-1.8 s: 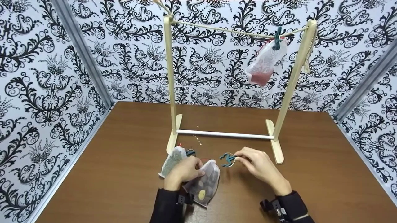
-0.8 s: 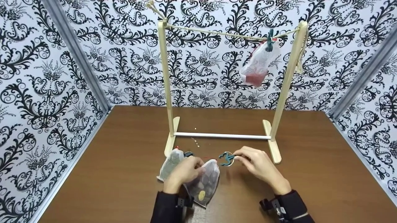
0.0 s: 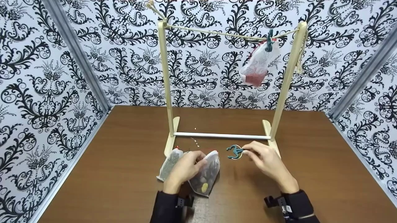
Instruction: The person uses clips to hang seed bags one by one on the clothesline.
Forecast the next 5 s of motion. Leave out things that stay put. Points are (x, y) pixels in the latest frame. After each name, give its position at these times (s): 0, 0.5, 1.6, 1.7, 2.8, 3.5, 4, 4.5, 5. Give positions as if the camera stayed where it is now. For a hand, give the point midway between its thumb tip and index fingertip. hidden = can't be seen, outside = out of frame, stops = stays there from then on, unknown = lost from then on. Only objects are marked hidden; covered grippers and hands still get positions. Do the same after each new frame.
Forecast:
mesh bag of large dark seeds: (207, 175) (208, 170) (209, 156) (209, 154) (217, 123) (217, 88) (217, 75) (217, 69) (223, 68)
teal clip with metal ring: (235, 152) (234, 152) (234, 149) (235, 148) (255, 112) (254, 61) (254, 36) (248, 35) (243, 40)
left hand: (208, 164) (209, 159) (209, 150) (208, 149) (219, 115) (219, 78) (217, 65) (217, 60) (221, 59)
right hand: (244, 154) (243, 154) (244, 150) (244, 149) (266, 113) (266, 61) (264, 32) (256, 28) (252, 35)

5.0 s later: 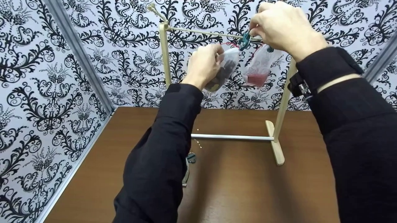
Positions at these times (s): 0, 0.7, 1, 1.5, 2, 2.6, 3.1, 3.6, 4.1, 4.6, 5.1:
mesh bag of large dark seeds: (225, 70) (228, 68) (227, 70) (229, 72) (232, 78) (232, 76) (232, 76) stops
teal clip with metal ring: (244, 41) (242, 44) (239, 42) (238, 43) (236, 47) stops
left hand: (223, 61) (228, 55) (230, 56) (229, 61) (231, 68) (228, 74) (222, 85) (207, 94) (195, 126) (195, 150) (195, 157)
right hand: (253, 36) (249, 39) (245, 40) (243, 38) (239, 48) (240, 51) (240, 55) (238, 67) (225, 105) (223, 133) (222, 152)

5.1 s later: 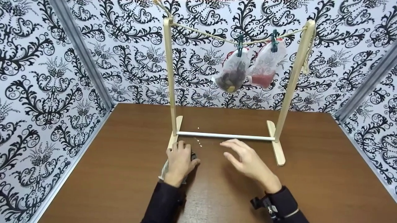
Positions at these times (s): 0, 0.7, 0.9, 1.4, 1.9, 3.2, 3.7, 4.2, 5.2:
teal clip with metal ring: (194, 157) (195, 156) (195, 156) (202, 157) (211, 154) (215, 158) (217, 160) (216, 162) (213, 164)
left hand: (195, 156) (195, 161) (196, 162) (199, 162) (207, 159) (211, 162) (212, 163) (211, 164) (215, 168)
right hand: (223, 151) (221, 162) (221, 163) (221, 163) (223, 159) (222, 158) (222, 162) (221, 167) (220, 167)

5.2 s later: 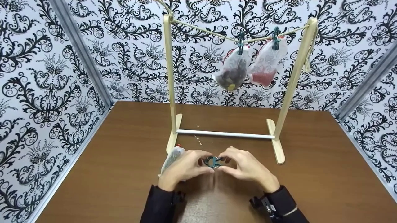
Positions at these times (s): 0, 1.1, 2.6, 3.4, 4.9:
mesh bag of green seeds: (171, 159) (171, 159) (171, 159) (178, 165) (180, 160)
left hand: (215, 166) (200, 156) (171, 162) (174, 158) (176, 152)

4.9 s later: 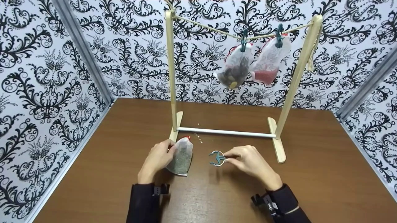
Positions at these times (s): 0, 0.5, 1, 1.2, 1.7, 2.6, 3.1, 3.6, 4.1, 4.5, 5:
mesh bag of green seeds: (181, 158) (183, 152) (184, 145) (184, 144) (185, 145) (192, 140) (196, 121) (194, 95) (194, 89) (195, 75) (196, 69)
teal clip with metal ring: (218, 158) (218, 158) (217, 159) (218, 158) (218, 158) (224, 147) (228, 126) (223, 90) (216, 66) (222, 40) (223, 29)
left hand: (177, 150) (180, 146) (181, 140) (181, 140) (181, 140) (190, 131) (193, 109) (190, 84) (191, 76) (191, 64) (190, 58)
right hand: (224, 161) (224, 161) (224, 161) (224, 160) (225, 159) (233, 148) (238, 128) (231, 93) (229, 65) (232, 40) (235, 27)

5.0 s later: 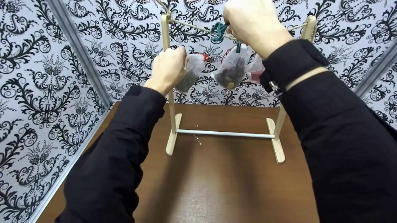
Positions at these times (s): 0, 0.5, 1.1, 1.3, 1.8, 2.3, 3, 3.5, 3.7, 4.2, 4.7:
mesh bag of green seeds: (192, 72) (196, 71) (199, 66) (199, 66) (198, 64) (201, 65) stops
teal clip with metal ring: (218, 32) (212, 35) (210, 43) (210, 43) (207, 42) (206, 33) (205, 36) stops
left hand: (186, 61) (190, 58) (196, 51) (196, 49) (195, 47) (197, 46) (197, 46) (197, 54) (197, 57) (197, 67) (197, 90)
right hand: (230, 29) (222, 32) (218, 40) (220, 41) (214, 41) (205, 32) (203, 31) (207, 34) (209, 37) (210, 60) (224, 90)

